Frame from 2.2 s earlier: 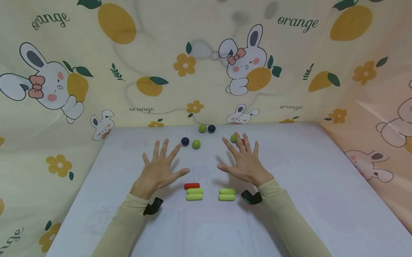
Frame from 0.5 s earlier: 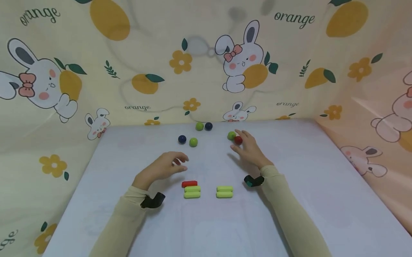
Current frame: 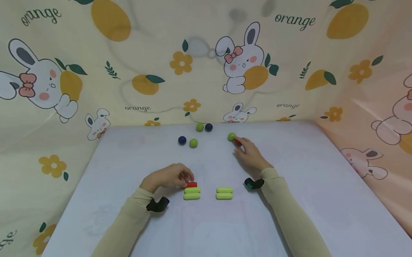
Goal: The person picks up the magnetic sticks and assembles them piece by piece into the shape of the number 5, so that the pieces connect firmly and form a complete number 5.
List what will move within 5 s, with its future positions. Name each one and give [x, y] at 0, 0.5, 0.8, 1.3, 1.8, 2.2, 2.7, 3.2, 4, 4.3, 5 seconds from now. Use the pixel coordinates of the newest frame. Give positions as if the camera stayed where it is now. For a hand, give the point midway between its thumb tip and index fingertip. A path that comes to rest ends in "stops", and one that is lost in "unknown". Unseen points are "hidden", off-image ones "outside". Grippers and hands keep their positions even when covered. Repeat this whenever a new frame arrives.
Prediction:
red magnetic stick: [191, 185] [189, 182] [191, 176] [193, 169] [198, 168] [199, 169] [202, 169] [208, 167] stops
red magnetic ball: [238, 142] [240, 147] [239, 150] [231, 156] [222, 163] [214, 167] [213, 168] [220, 166] stops
left hand: [193, 183] [191, 183] [194, 178] [197, 172] [201, 170] [203, 170] [205, 170] [202, 168] [191, 158] [191, 150] [201, 145]
right hand: [239, 143] [243, 147] [241, 150] [234, 156] [225, 163] [217, 168] [214, 169] [221, 167] stops

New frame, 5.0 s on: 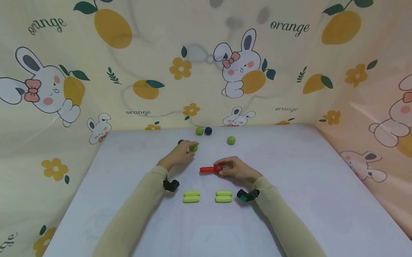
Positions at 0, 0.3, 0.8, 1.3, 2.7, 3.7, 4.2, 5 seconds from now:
green magnetic ball: [193, 148] [192, 153] [188, 157] [187, 163] [195, 169] [196, 166] [197, 162] [197, 162]
left hand: [200, 148] [198, 154] [193, 157] [194, 163] [202, 169] [197, 162] [194, 165] [196, 195]
right hand: [220, 169] [220, 169] [220, 169] [220, 169] [220, 168] [221, 164] stops

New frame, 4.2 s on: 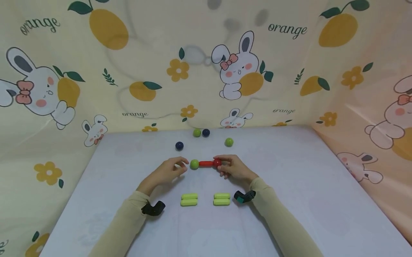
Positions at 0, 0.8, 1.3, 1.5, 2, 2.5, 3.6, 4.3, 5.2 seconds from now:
lime green magnetic stick: [189, 196] [189, 197] [189, 184] [190, 181] [193, 179] [194, 176] stops
left hand: [192, 167] [194, 198] [194, 185] [195, 182] [199, 178] [199, 175] [199, 174] [194, 170] [177, 143]

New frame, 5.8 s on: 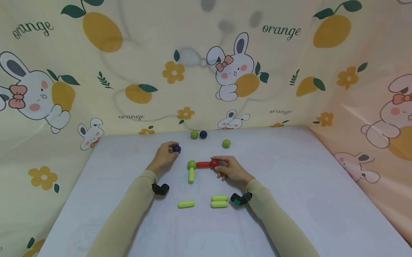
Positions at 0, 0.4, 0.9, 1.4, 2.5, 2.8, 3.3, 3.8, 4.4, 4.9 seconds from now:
dark blue magnetic ball: [176, 148] [175, 150] [172, 156] [176, 162] [185, 183] [186, 186] [188, 187] [190, 186] stops
left hand: [182, 148] [180, 149] [178, 155] [182, 162] [190, 184] [190, 187] [192, 188] [193, 186] [194, 187] [196, 186]

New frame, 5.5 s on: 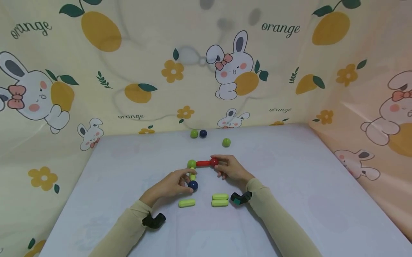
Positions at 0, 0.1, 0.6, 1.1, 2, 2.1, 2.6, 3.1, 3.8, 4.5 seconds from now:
lime green magnetic stick: [220, 196] [220, 196] [220, 196] [220, 196] [220, 196] [220, 196] [220, 196] [220, 197] [211, 187] [205, 184]
right hand: [216, 162] [216, 162] [216, 161] [217, 161] [223, 156] [223, 158] [225, 185] [223, 198] [216, 186] [209, 183]

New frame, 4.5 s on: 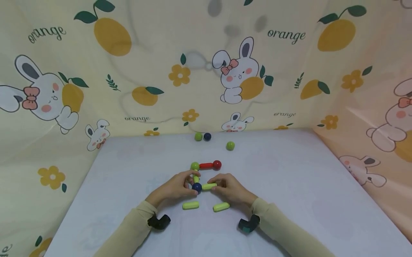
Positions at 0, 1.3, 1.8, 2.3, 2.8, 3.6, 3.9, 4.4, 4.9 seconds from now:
green magnetic ball: [230, 146] [230, 146] [230, 146] [230, 146] [230, 146] [231, 149] [233, 152] [231, 165] [223, 184]
right hand: [213, 186] [213, 185] [215, 182] [223, 172] [239, 149] [233, 148] [235, 151] [233, 165] [225, 184]

